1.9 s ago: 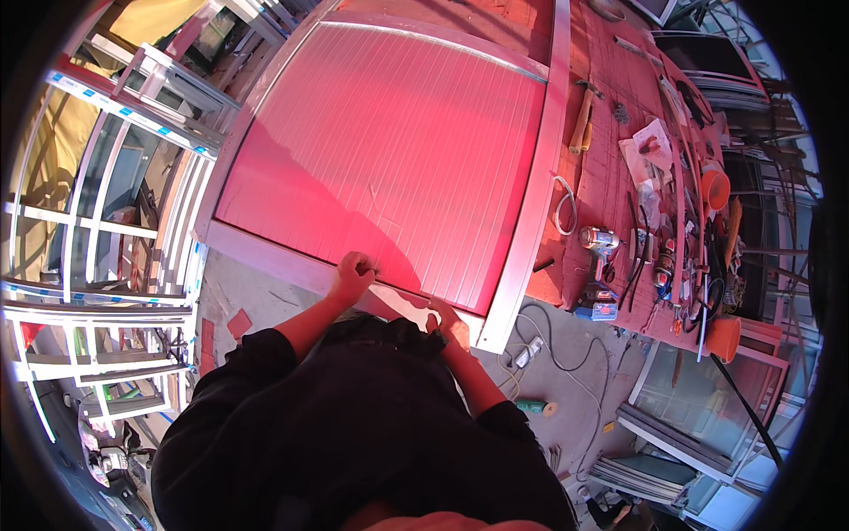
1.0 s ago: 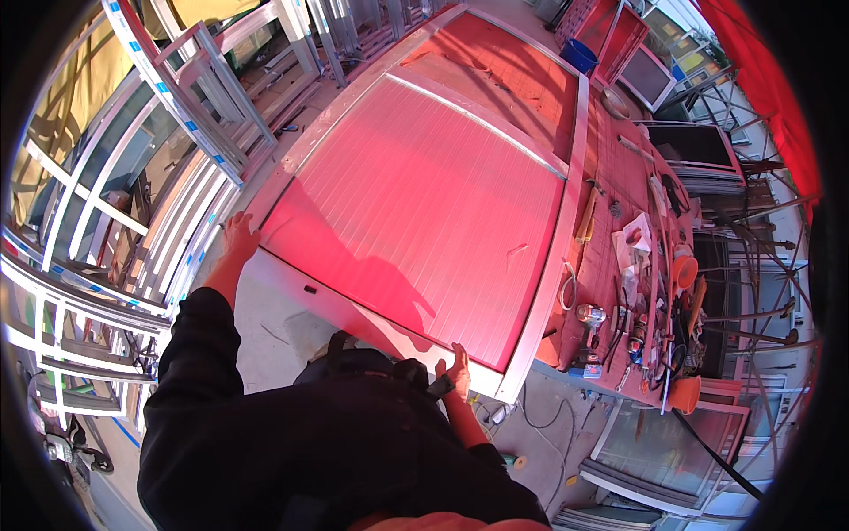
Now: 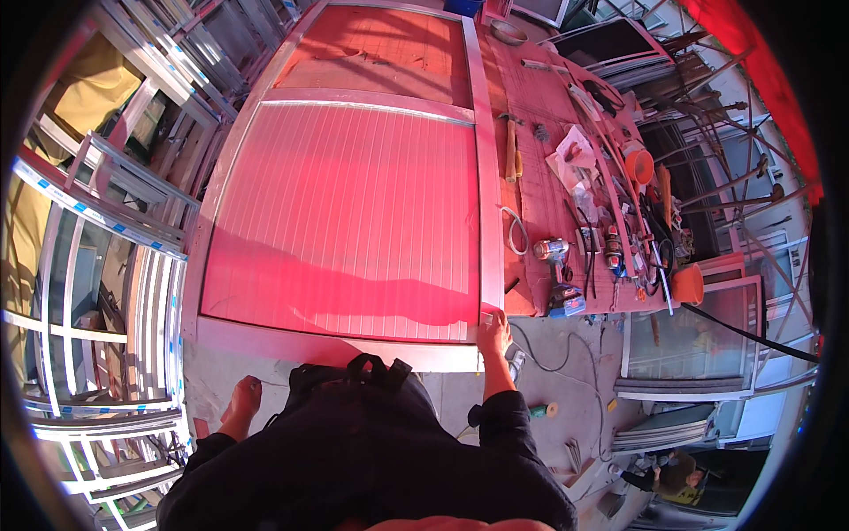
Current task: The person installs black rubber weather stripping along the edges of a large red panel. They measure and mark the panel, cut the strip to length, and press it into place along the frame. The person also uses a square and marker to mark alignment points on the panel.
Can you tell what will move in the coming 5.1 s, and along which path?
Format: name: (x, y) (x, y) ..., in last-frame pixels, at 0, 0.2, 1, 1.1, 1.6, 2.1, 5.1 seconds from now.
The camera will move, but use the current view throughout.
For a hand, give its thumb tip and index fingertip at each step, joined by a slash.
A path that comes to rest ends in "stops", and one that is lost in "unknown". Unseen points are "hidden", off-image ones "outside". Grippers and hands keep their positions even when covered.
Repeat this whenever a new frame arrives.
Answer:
aluminium door with ribbed panel: (358, 186) (353, 184) (352, 185) (351, 184) (333, 195) (335, 195) (567, 302)
left hand: (258, 384)/(258, 383) (266, 374)/(265, 374) (254, 370)/(252, 371) (239, 361)/(235, 358) (200, 315)/(183, 312) (205, 319)/(192, 322) (298, 211)/(318, 214)
right hand: (485, 323)/(500, 308) (481, 314)/(497, 299) (487, 314)/(501, 304) (494, 313)/(505, 310) (501, 317)/(500, 330) (528, 317)/(527, 338) unknown

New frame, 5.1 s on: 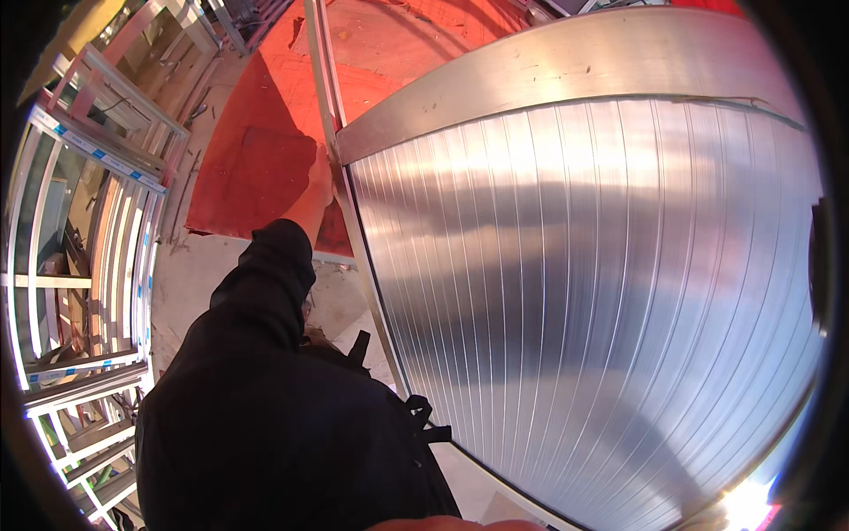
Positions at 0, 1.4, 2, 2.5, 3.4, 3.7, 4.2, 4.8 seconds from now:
aluminium door with ribbed panel: (570, 279) (429, 348) (420, 287) (366, 256) (444, 273) stops
left hand: (319, 147)/(338, 153) (137, 245)/(150, 244) (159, 204)/(168, 198) (186, 226)/(190, 230) (477, 323)/(469, 329) (533, 283)/(528, 282) (550, 246)/(556, 229) (541, 249)/(547, 230)

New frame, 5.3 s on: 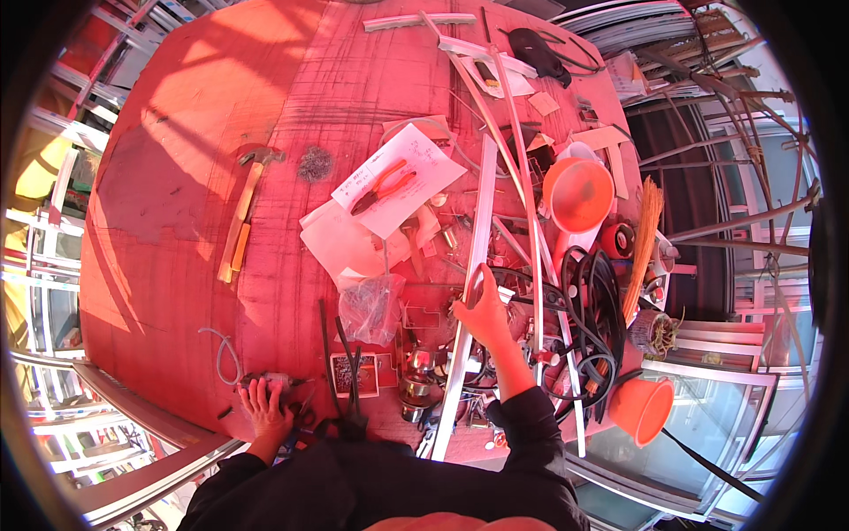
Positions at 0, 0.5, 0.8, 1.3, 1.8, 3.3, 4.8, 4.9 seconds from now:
long flat aluminium profile: (471, 292) (377, 278) (377, 278) (377, 278) (377, 278) (357, 303) (342, 349) (342, 349)
steel L-shaped square: hidden hidden hidden (458, 134) (411, 327) (209, 427) (243, 413) (238, 412)
blue tape measure: (436, 421) (436, 421) (436, 421) (436, 421) (436, 421) (436, 421) (397, 413) (397, 423)
left hand: (284, 407)/(278, 387) (285, 416)/(277, 398) (284, 421)/(277, 401) (287, 416)/(280, 395) (286, 399)/(280, 377) (230, 466)/(244, 462) (259, 454)/(274, 450) (255, 455)/(270, 451)
right hand: (456, 305)/(484, 269) (467, 144)/(477, 148) (470, 137)/(481, 141) (468, 162)/(470, 173) (409, 409)/(410, 414) (372, 422)/(394, 412) (402, 418)/(418, 400) (403, 411)/(415, 395)

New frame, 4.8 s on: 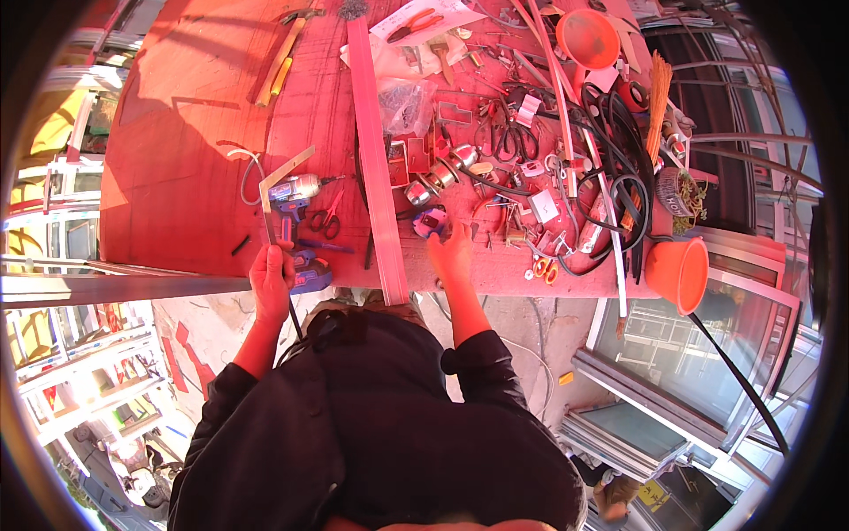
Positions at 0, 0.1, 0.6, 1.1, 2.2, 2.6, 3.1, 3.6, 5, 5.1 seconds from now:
long flat aluminium profile: (374, 159) (374, 159) (374, 159) (349, 150) (384, 107) stops
steel L-shaped square: (264, 192) (258, 194) (232, 213) (237, 204) (250, 171) (257, 172) (265, 173) (278, 155) (238, 264) (245, 274)
blue marker pen: (332, 247) (332, 247) (332, 247) hidden hidden hidden hidden hidden (320, 233) (330, 233)
white paper sheet with writing: (424, 20) (424, 20) (424, 20) (424, 20) (424, 20) (419, 18) (423, 19) (485, 22) stops
left hand: (272, 246)/(290, 248) (267, 248)/(285, 250) (249, 265)/(266, 264) (253, 256)/(272, 256) (265, 220)/(282, 223) (274, 214)/(290, 216) (281, 211)/(296, 214) (289, 193)/(303, 200) (242, 309)/(258, 302) (245, 317)/(261, 312)
right hand: (434, 236)/(451, 217) (436, 218)/(449, 198) (402, 141)/(418, 133) (358, 159)/(363, 133) (383, 87)/(394, 70) (433, 38)/(433, 23) (417, 42)/(412, 31) (450, 35)/(452, 22) (340, 240)/(351, 233) (339, 229)/(349, 230)

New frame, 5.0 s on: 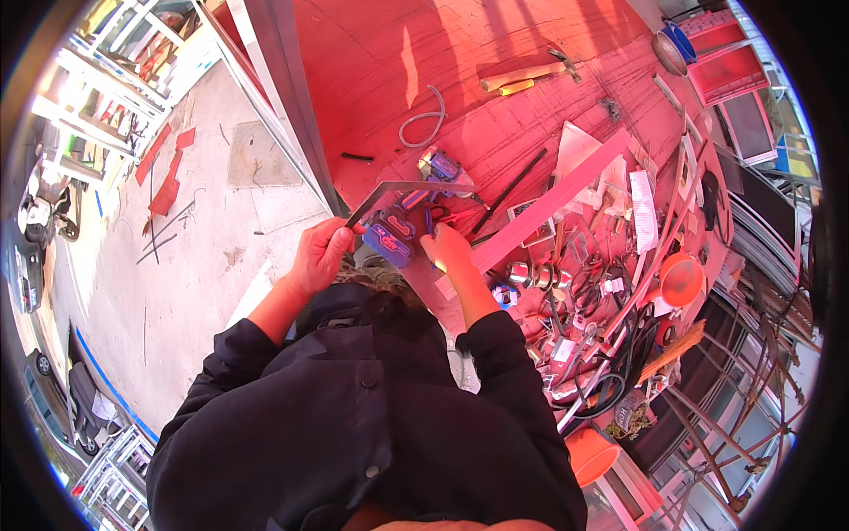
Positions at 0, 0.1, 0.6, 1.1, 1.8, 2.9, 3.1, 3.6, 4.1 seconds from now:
steel L-shaped square: (382, 189) (377, 201) (358, 230) (301, 261) (241, 296) (256, 292) (262, 279) (329, 175) (322, 158)
blue marker pen: (430, 222) (442, 233) (479, 278) (232, 256) (220, 296) (234, 301) (260, 305) (346, 222) (340, 206)
left hand: (349, 228)/(359, 232) (341, 235)/(351, 241) (303, 238)/(301, 242) (224, 259)/(226, 253) (215, 291)/(205, 289) (226, 296)/(227, 300) (228, 269)/(233, 273) (283, 138)/(282, 132) (292, 114)/(280, 113)
right hand: (427, 236)/(437, 239) (438, 231)/(442, 237) (470, 282)/(458, 281) (223, 265)/(231, 266) (219, 294)/(227, 298) (265, 317)/(250, 319) (268, 289)/(278, 279) (341, 198)/(346, 202) (337, 180)/(345, 188)

